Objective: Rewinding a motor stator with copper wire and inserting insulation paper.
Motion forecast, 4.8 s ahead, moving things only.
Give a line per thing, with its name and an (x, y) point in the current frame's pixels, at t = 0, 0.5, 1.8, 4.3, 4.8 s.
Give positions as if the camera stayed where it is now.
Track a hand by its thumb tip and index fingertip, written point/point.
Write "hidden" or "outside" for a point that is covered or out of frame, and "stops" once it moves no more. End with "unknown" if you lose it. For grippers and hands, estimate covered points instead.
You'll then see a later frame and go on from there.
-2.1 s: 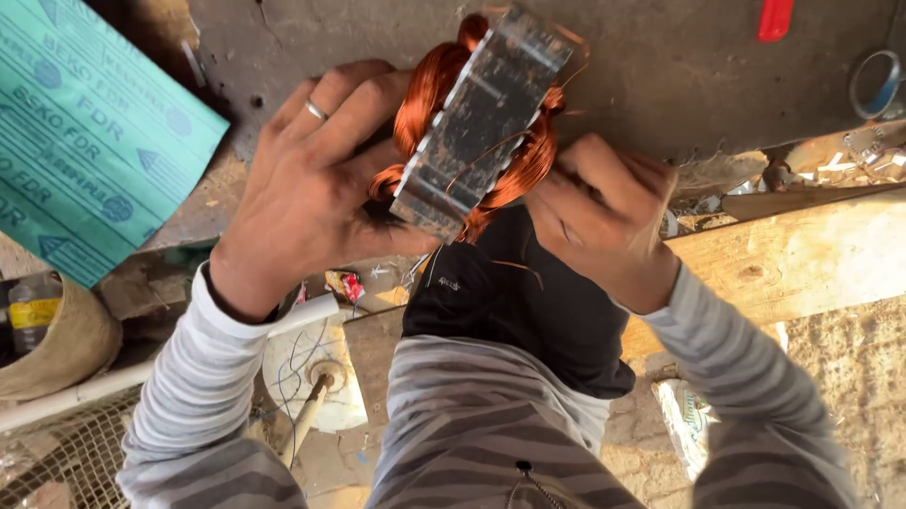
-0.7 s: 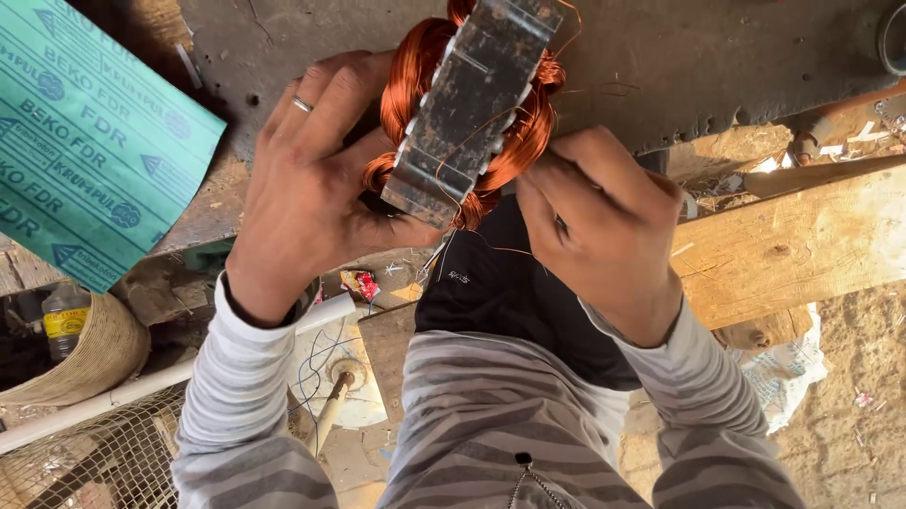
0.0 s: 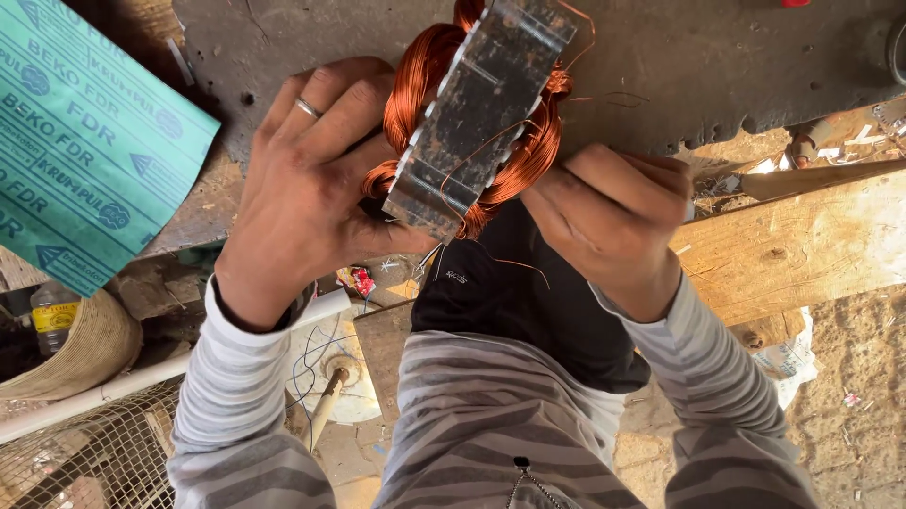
motor stator with copper windings: (478, 116) (473, 116) (482, 120) (446, 94) (432, 105)
left hand: (445, 240)/(417, 126) (442, 242)/(414, 132) (499, 305)/(329, 89) (511, 130)/(457, 32) (507, 84)/(449, 24)
right hand: (521, 157)/(525, 157) (518, 154)/(522, 158) (604, 215)/(574, 210) (472, 207)/(445, 208) (426, 228)/(428, 204)

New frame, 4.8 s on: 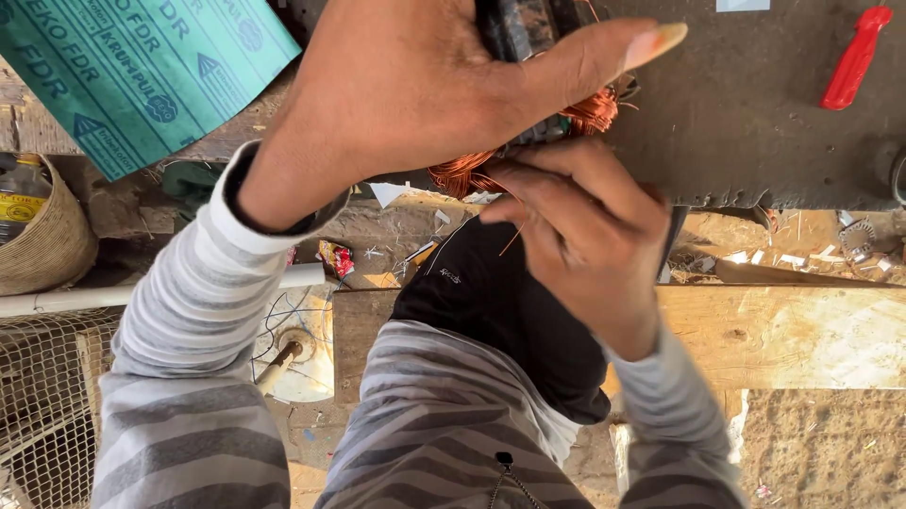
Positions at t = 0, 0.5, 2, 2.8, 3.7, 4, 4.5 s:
motor stator with copper windings: (535, 78) (565, 73) (481, 141) (468, 130) (485, 124) (469, 117) (470, 108)
left hand: (624, 70)/(588, 6) (637, 89)/(581, 14) (529, 101)/(530, 87) (501, 88)/(518, 75) (538, 103)/(536, 94) (504, 27)/(494, 34) (494, 40)/(487, 35)
right hand: (481, 195)/(493, 171) (516, 188)/(511, 164) (511, 195)/(508, 181) (498, 196)/(494, 194) (496, 206)/(480, 204) (476, 202)/(471, 189) (472, 189)/(470, 190)

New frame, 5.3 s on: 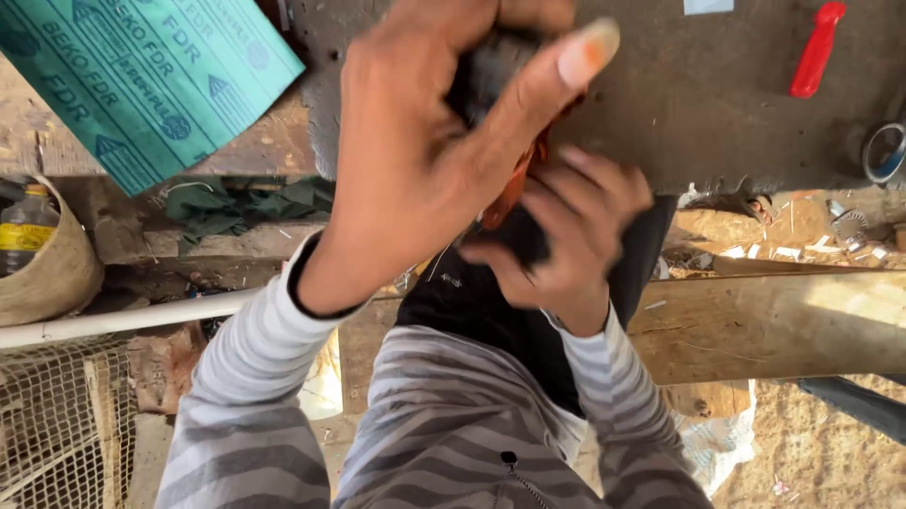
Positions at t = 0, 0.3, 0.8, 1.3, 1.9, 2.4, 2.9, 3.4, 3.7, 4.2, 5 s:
motor stator with copper windings: (510, 99) (576, 83) (557, 69) (550, 95) (560, 69) (567, 103) (541, 84) (458, 109) (454, 107) (412, 74) (515, 57)
red-handled screwdriver: (817, 49) (817, 49) (817, 49) (817, 49) (817, 49) (812, 37) (588, 272) (512, 259) (498, 246) (451, 188) (574, 253)
left hand: (580, 54)/(552, 37) (419, 165)/(383, 113) (551, 220)/(492, 101) (556, 237)/(469, 175) (526, 119)/(490, 1) (628, 114)/(573, 20) (607, 103)/(529, 55) (484, 159)/outside (485, 154)/(418, 21) (426, 112)/outside (602, 48)/outside
right hand: (475, 234)/(535, 177) (522, 191)/(554, 137) (543, 173)/(578, 85) (526, 207)/(558, 169) (624, 165)/(627, 170) (800, 54)/(828, 49) (576, 276)/(578, 224) (520, 260)/(504, 227) (494, 242)/(494, 218) (445, 200)/(455, 196) (550, 231)/(557, 213)

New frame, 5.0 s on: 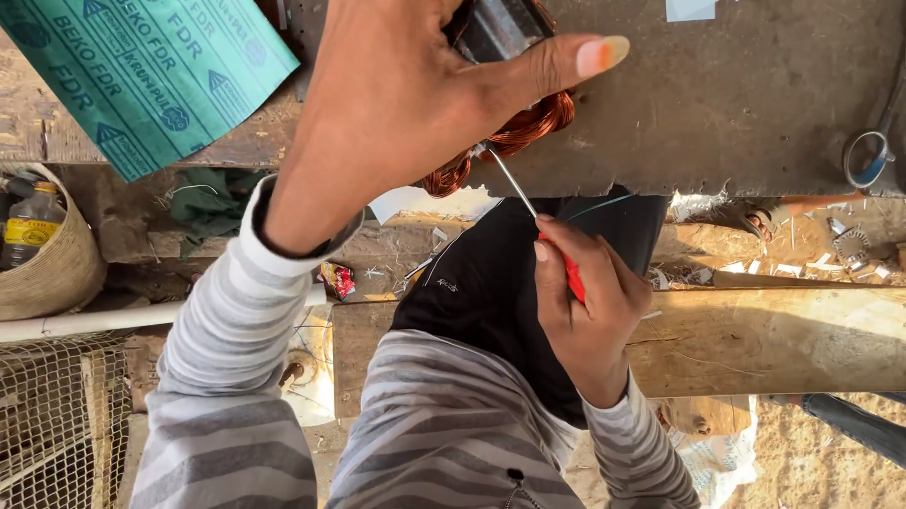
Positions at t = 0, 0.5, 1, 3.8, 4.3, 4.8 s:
motor stator with copper windings: (503, 71) (485, 79) (487, 78) (517, 87) stops
red-handled screwdriver: (563, 262) (562, 266) (536, 231) (770, 43) stops
long copper wire coil: hidden hidden hidden hidden (637, 308) (477, 298)
left hand: (584, 64)/(520, 4) (531, 63)/(501, 21) (562, 62)/(506, 12) (372, 242)/(277, 192) (676, 363)/(678, 301) (244, 232)/(291, 232)
right hand: (543, 240)/(550, 222) (539, 233)/(547, 223) (508, 197)/(534, 195) unknown

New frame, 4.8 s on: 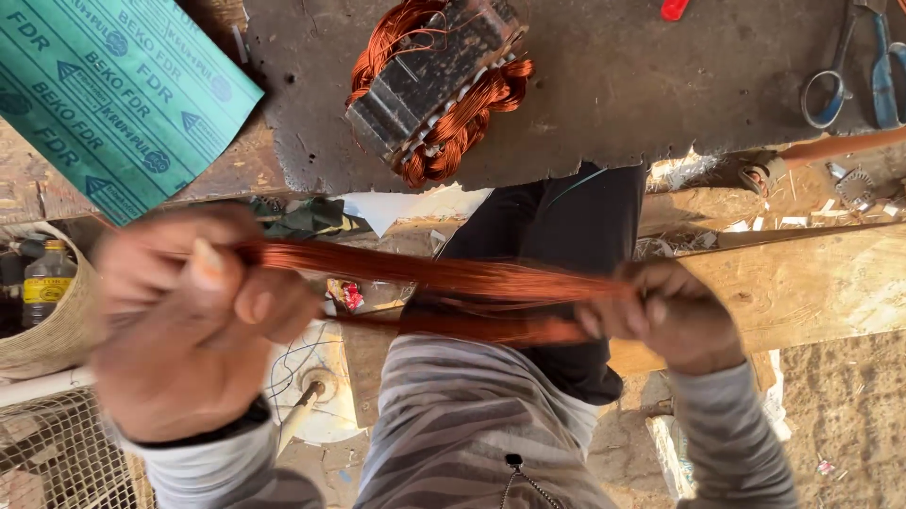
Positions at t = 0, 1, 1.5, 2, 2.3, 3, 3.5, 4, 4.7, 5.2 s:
motor stator with copper windings: (436, 85) (436, 85) (436, 85) (436, 104) (433, 113) (435, 100) (426, 114) (446, 105) (447, 99) (421, 101)
long copper wire coil: (439, 290) (633, 250) (587, 192) (546, 118) (578, 108) (580, 126) (576, 112) (586, 82) (600, 95) (577, 111)
left hand: (188, 258)/(234, 251) (252, 118)/(211, 31) (352, 150)/(324, 85) (345, 158)/(368, 127) (333, 159)/(359, 132) (367, 133)/(366, 126) (337, 153)/(308, 156) (382, 112)/(361, 110) (367, 157)/(362, 148) (418, 242)/(346, 183)
right hand: (641, 328)/(614, 300) (622, 284)/(692, 251) (588, 231)/(660, 190) (522, 163)/(586, 95) (511, 179)/(519, 153) (528, 144)/(519, 125) (522, 128)/(524, 122) (534, 117)/(535, 115) (540, 184)/(540, 181) (735, 63)/(731, 47)

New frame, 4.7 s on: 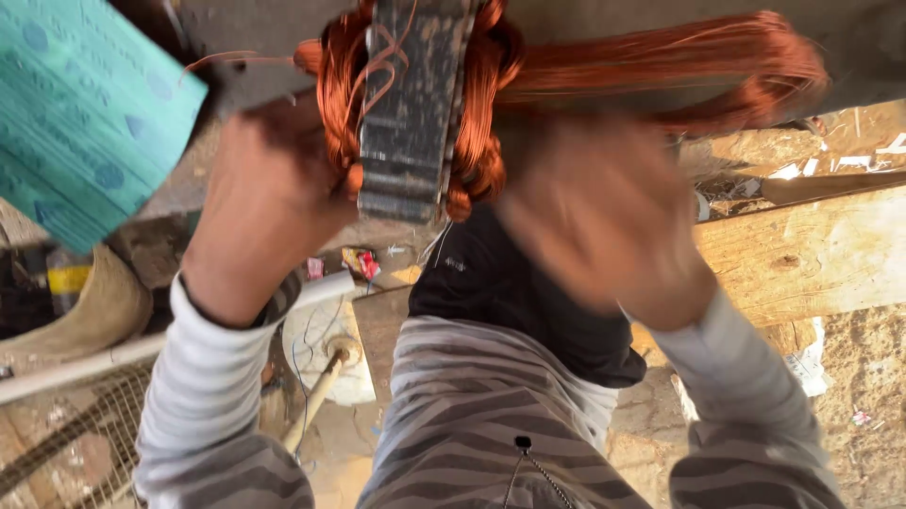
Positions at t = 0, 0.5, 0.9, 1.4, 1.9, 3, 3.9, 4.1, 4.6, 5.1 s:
motor stator with copper windings: (413, 102) (387, 104) (388, 105) (391, 103) (394, 117) (378, 104) (381, 120) (389, 115) (379, 98) (363, 108)
long copper wire coil: (602, 73) (576, 91) (578, 97) (571, 111) (576, 122) (594, 105) (574, 109) (578, 93) (571, 102) (517, 106)
small insulation paper piece: hidden hidden hidden (781, 108) outside hidden hidden hidden hidden hidden
left hand: (334, 173)/(326, 165) (404, 258)/(318, 201) (431, 230)/(366, 139) (415, 232)/(367, 132) (417, 235)/(384, 104) (408, 239)/(365, 75) (416, 238)/(377, 88) (413, 237)/(374, 92) (410, 233)/(363, 97) (382, 186)/outside
right hand: (528, 198)/(528, 196) (779, 3)/outside unknown

